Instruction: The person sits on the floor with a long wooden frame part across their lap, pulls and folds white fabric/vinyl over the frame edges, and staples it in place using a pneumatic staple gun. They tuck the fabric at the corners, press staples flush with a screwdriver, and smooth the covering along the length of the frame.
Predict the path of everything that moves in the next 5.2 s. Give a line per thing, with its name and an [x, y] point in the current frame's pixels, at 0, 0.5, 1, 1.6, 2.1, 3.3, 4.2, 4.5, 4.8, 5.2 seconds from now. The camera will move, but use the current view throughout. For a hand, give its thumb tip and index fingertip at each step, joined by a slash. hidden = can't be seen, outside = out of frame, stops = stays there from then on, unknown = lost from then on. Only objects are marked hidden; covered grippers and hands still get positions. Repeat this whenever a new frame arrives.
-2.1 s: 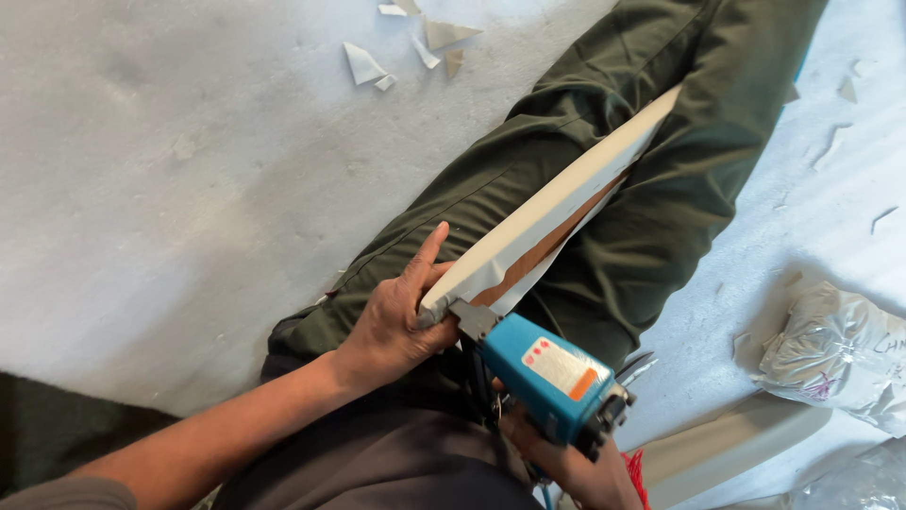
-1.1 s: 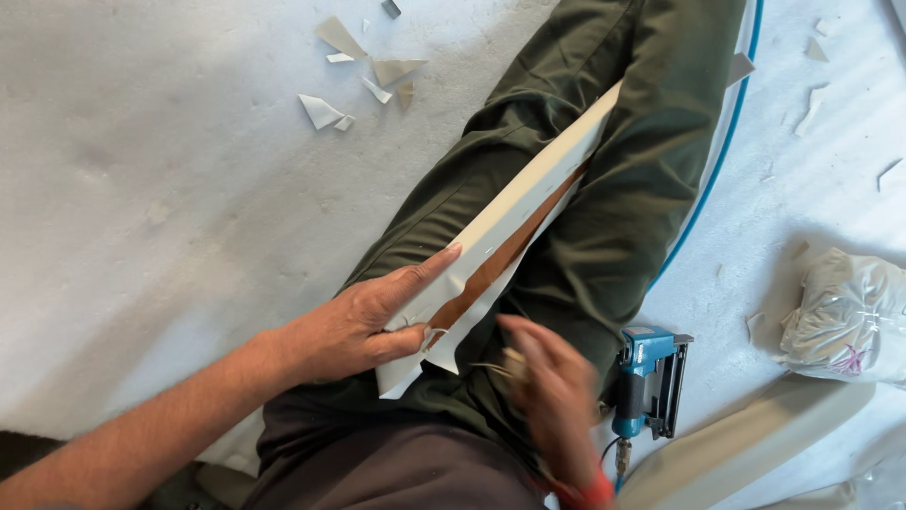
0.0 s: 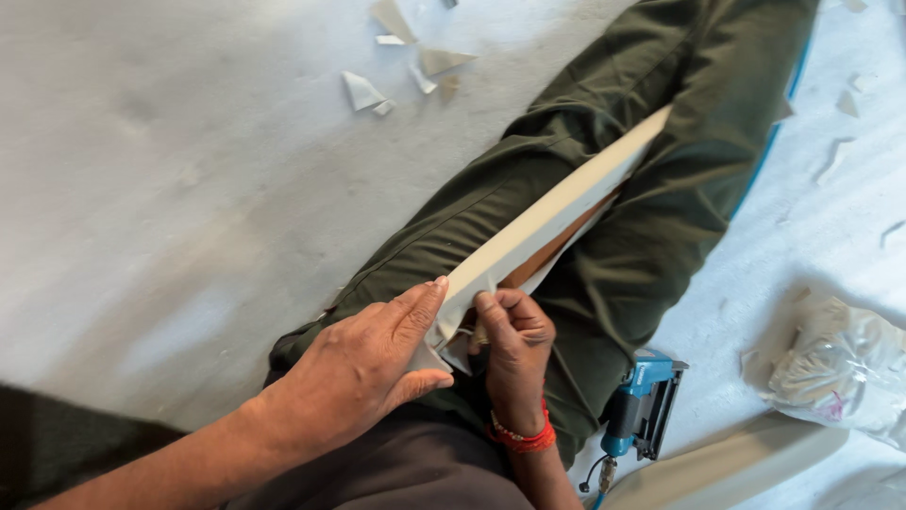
long wooden frame part covered in white vinyl: [549, 227] [552, 226] [557, 229] [557, 233] [560, 221] [550, 233] [490, 237] [522, 227] [487, 238] [569, 157]
blue pneumatic staple gun: [640, 404] [640, 404] [649, 395] [774, 454] [600, 363] [722, 451] [644, 423] [646, 438] stops
metal hand tool with tan wrapped handle: [474, 337] [475, 339] [547, 376] [626, 414] [626, 414] [626, 414] [626, 414] [602, 422] [579, 491] hidden
left hand: [446, 382]/[440, 277] [458, 387]/[483, 278] [462, 404]/[506, 278] [456, 399]/[510, 279] [465, 344]/[501, 291] [464, 383]/[487, 318] [412, 317]/[420, 249] [487, 257]/[488, 221] [429, 270]/[442, 239] [486, 277]/[502, 212]
right hand: [487, 298]/[480, 302] [482, 295]/[472, 302] [635, 399]/[677, 398] [685, 457]/[697, 428] [554, 408]/[568, 398] [645, 446]/[653, 426] [624, 435]/[674, 439] [602, 415]/[611, 395] [592, 474]/[589, 437] outside/[607, 452]

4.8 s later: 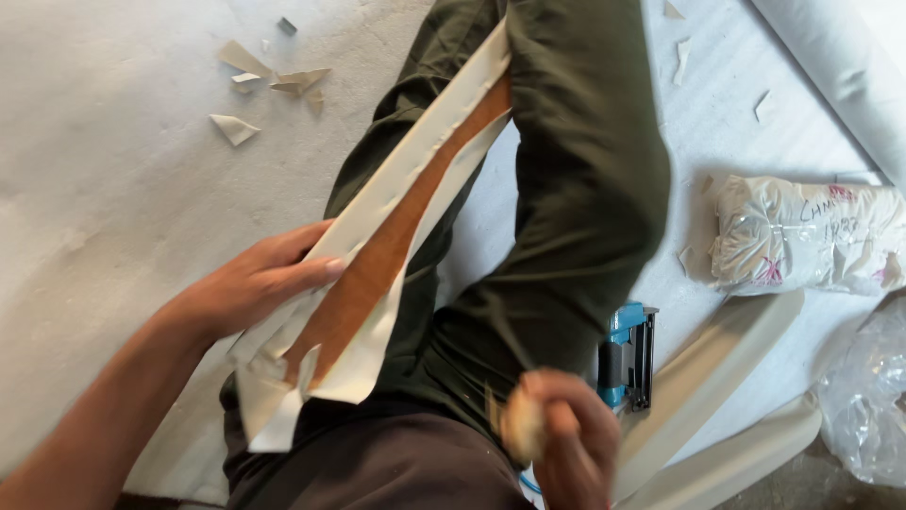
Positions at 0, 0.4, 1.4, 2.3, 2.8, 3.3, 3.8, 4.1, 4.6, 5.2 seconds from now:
long wooden frame part covered in white vinyl: [389, 220] [419, 118] [412, 259] [460, 285] [326, 358] [336, 325] [344, 315] [335, 326] [378, 289] [380, 308]
left hand: [339, 262]/[353, 236] [386, 247]/[389, 189] [405, 230]/[413, 168] [396, 336]/[421, 232] [428, 297]/[469, 221] [444, 250]/[479, 183] [443, 223]/[446, 165] [430, 249]/[434, 164] [457, 218]/[483, 151] [465, 236]/[500, 175]
right hand: [546, 395]/[536, 363] [568, 411]/[543, 364] [653, 233]/[602, 196] [583, 243]/[552, 208] [447, 273]/[441, 253] [446, 243]/[440, 230] [455, 220]/[453, 211] [463, 211]/[472, 202] [521, 177]/[509, 178] [520, 172]/[504, 168]

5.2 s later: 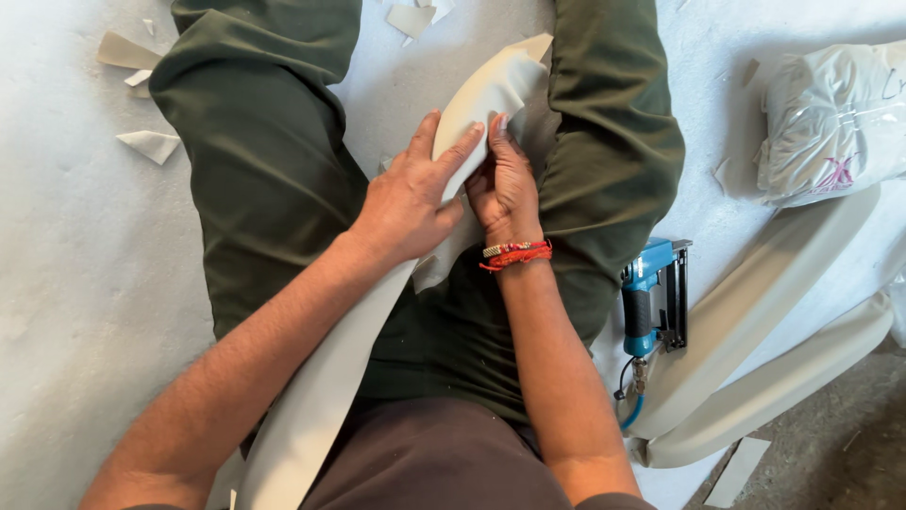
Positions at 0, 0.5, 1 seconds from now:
long wooden frame part covered in white vinyl: [375, 305] [379, 263] [391, 248]
left hand: [453, 207]/[478, 127] [448, 124]/[451, 79] [496, 48]/[492, 23]
right hand: [506, 112]/[487, 110] [511, 88]/[473, 101] [509, 94]/[473, 102]

